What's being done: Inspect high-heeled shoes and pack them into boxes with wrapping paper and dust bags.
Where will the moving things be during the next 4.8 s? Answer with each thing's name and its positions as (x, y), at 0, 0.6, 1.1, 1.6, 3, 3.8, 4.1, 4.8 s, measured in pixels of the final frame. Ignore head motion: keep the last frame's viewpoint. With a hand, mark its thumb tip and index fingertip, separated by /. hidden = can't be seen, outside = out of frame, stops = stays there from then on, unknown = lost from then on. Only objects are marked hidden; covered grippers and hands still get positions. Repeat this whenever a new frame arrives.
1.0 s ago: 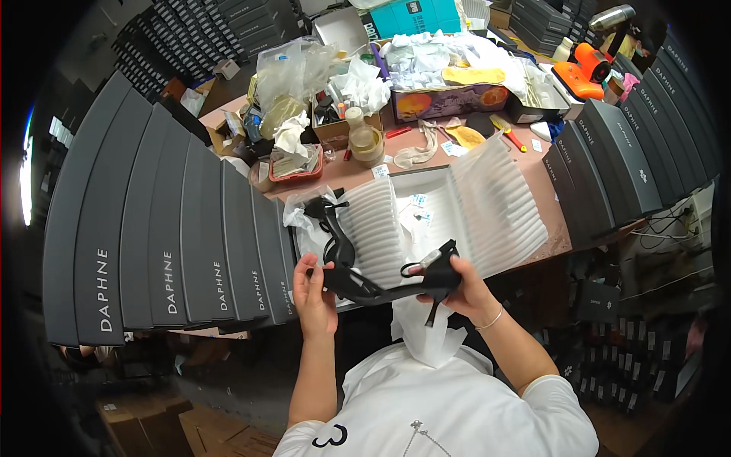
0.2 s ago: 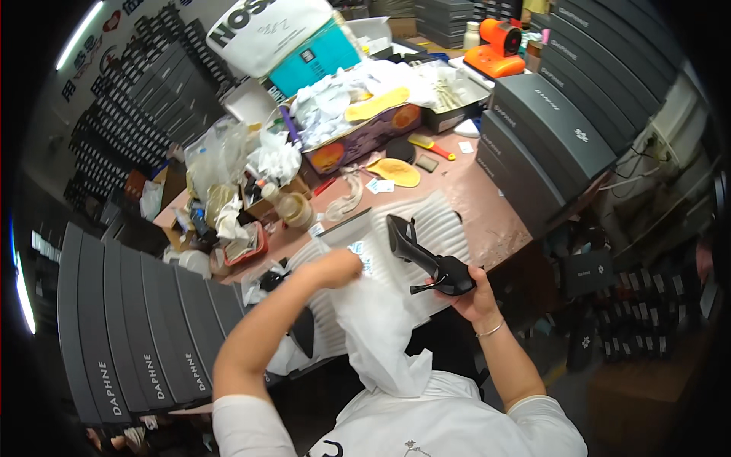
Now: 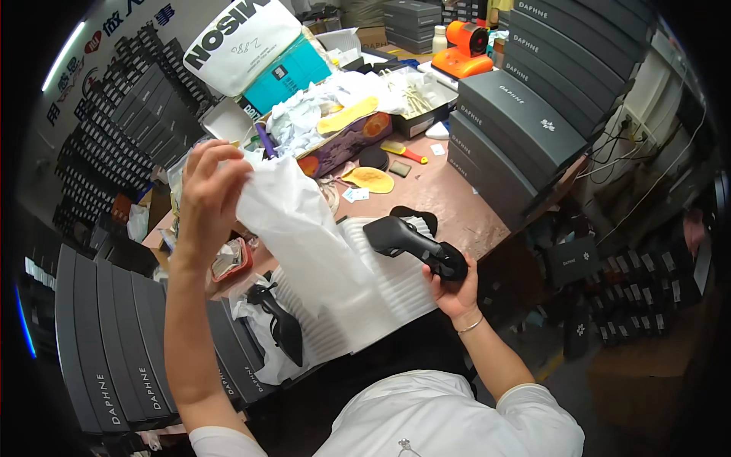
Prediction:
black high-heeled shoe: (416, 246) (439, 288) (365, 315) hidden hidden hidden hidden hidden
black high-heeled shoe: (279, 322) (279, 322) (279, 322) (279, 322) (279, 322) (279, 322) (273, 315) (312, 307)
white dust bag: (299, 234) (309, 277) (301, 307) (298, 307) (293, 327) (293, 327) hidden hidden
white dust bag: (263, 343) (263, 343) (263, 343) (263, 343) (263, 343) (263, 343) (263, 343) (277, 326)
white ribbed wrapping sheet: (394, 274) (394, 274) (394, 274) (394, 274) (388, 245) (393, 238) (387, 249) (369, 252)
left hand: (251, 191)/(255, 184) (287, 281)/(288, 277) (314, 356)/(311, 346) (381, 392)/(383, 381) (350, 357)/(345, 350) (371, 291)/(368, 287) (291, 310)/(274, 306) (253, 313)/(239, 306)
right hand: (466, 252)/(441, 247) (528, 296)/(479, 302) (389, 308)/(368, 300) (315, 322)/(308, 300) (352, 243)/(344, 226) (338, 277)/(333, 245) (366, 325)/(363, 302) (367, 292)/(347, 295)

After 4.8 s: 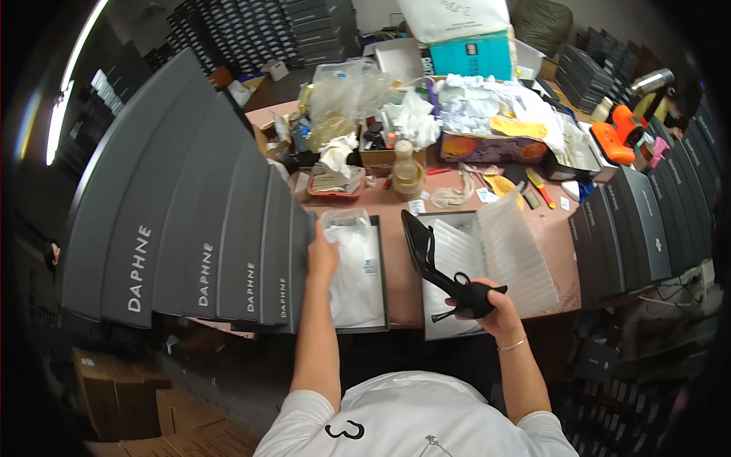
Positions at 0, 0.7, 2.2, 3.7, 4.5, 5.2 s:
black high-heeled shoe: (443, 278) (495, 278) hidden hidden hidden hidden
white dust bag: (352, 268) (405, 219) (430, 321) (456, 256) (463, 268) (463, 268)
small white and blue packet: (370, 267) (370, 267) (370, 267) (370, 267) (369, 256) (460, 280)
left hand: (339, 243)/(327, 229) (393, 243)/(393, 216) (370, 327)/(376, 297) (459, 265)/(463, 263) (372, 261)/(365, 249) (392, 297)/(384, 284)
right hand: (493, 291)/(466, 283) (538, 301)/(518, 288) (437, 345)/(425, 329) (456, 281)/(460, 260) (476, 347)/(475, 329) (464, 267)/(478, 237)

